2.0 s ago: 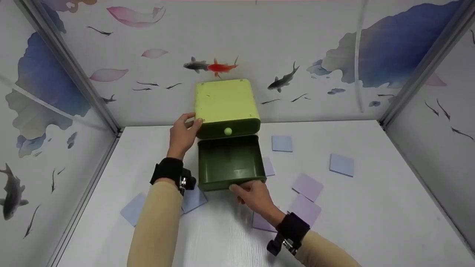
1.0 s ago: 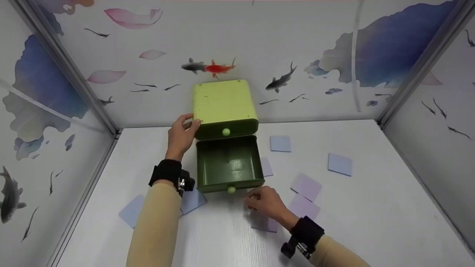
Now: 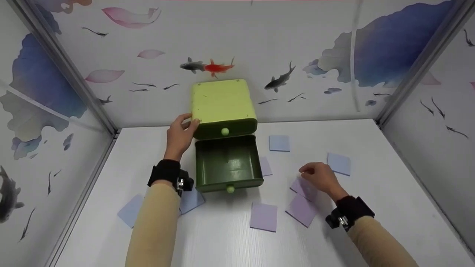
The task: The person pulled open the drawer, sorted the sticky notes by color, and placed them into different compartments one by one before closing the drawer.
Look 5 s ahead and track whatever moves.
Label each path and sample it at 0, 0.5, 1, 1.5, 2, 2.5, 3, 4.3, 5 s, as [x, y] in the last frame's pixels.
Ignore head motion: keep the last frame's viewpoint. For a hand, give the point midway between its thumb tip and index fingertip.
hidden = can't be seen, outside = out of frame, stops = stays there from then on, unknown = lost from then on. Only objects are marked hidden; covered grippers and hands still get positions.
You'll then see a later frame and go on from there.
blue sticky note pad: [339, 164] [339, 164] [331, 157] [329, 160] [328, 164] [329, 167] [329, 171] [312, 158] [287, 148]
right hand: [304, 174] [330, 161] [332, 164] [329, 165] [333, 165] [334, 170] [336, 169] [318, 148] [293, 137]

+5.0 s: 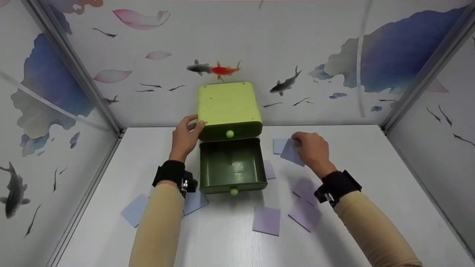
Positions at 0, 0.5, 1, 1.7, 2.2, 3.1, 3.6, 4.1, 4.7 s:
blue sticky note pad: [292, 152] [272, 145] [247, 153] [242, 172] stops
right hand: [298, 141] [278, 136] [251, 142] [241, 161] [242, 163] [240, 160] [247, 157] [266, 149] [287, 156]

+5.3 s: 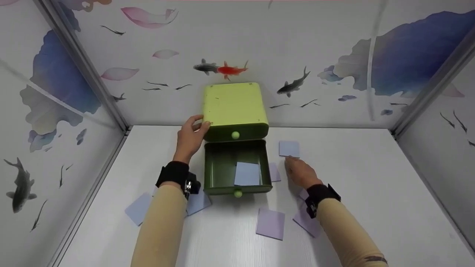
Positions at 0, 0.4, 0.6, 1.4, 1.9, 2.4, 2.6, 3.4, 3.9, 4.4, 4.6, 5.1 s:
blue sticky note pad: [289, 149] [289, 149] [288, 148] [290, 155] [291, 160] [288, 162] [287, 165] [289, 169] [290, 170] [291, 168] [291, 168] [295, 166]
right hand: [290, 163] [288, 162] [288, 163] [290, 167] [290, 171] [293, 162] [292, 165] [294, 172] [296, 168] [299, 162] [301, 161] [303, 156]

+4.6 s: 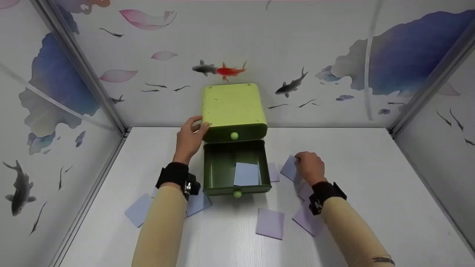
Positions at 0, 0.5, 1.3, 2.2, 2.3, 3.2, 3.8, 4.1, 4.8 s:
blue sticky note pad: [290, 168] [294, 165] [289, 154] [262, 152] [257, 154] [245, 170] [242, 175] stops
right hand: [299, 161] [302, 156] [298, 145] [269, 142] [263, 144] [251, 163] [250, 170] [247, 172] [244, 171]

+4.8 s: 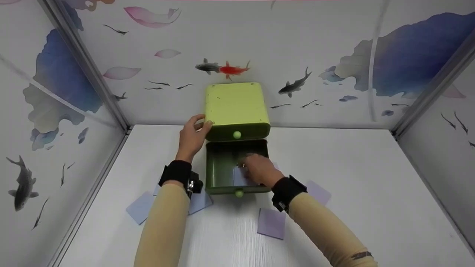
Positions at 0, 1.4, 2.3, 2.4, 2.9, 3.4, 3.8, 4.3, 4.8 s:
left hand: [213, 120] [213, 120] [210, 123] [205, 128] [202, 176] [205, 195] [205, 194] [205, 194] [203, 190]
right hand: [246, 170] [276, 131] [267, 126] stops

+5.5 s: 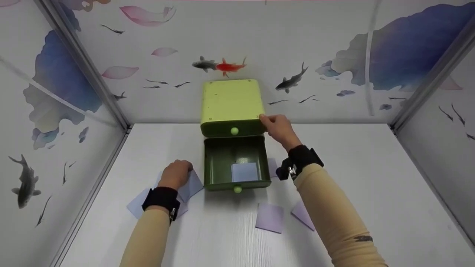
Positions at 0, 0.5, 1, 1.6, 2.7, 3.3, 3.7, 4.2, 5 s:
blue sticky note pad: [191, 185] [184, 174] [185, 161] [210, 156] [223, 173] [227, 173] [227, 174] stops
left hand: [194, 172] [188, 161] [190, 150] [214, 148] [228, 163] [231, 162] [231, 164] [229, 164] [214, 157]

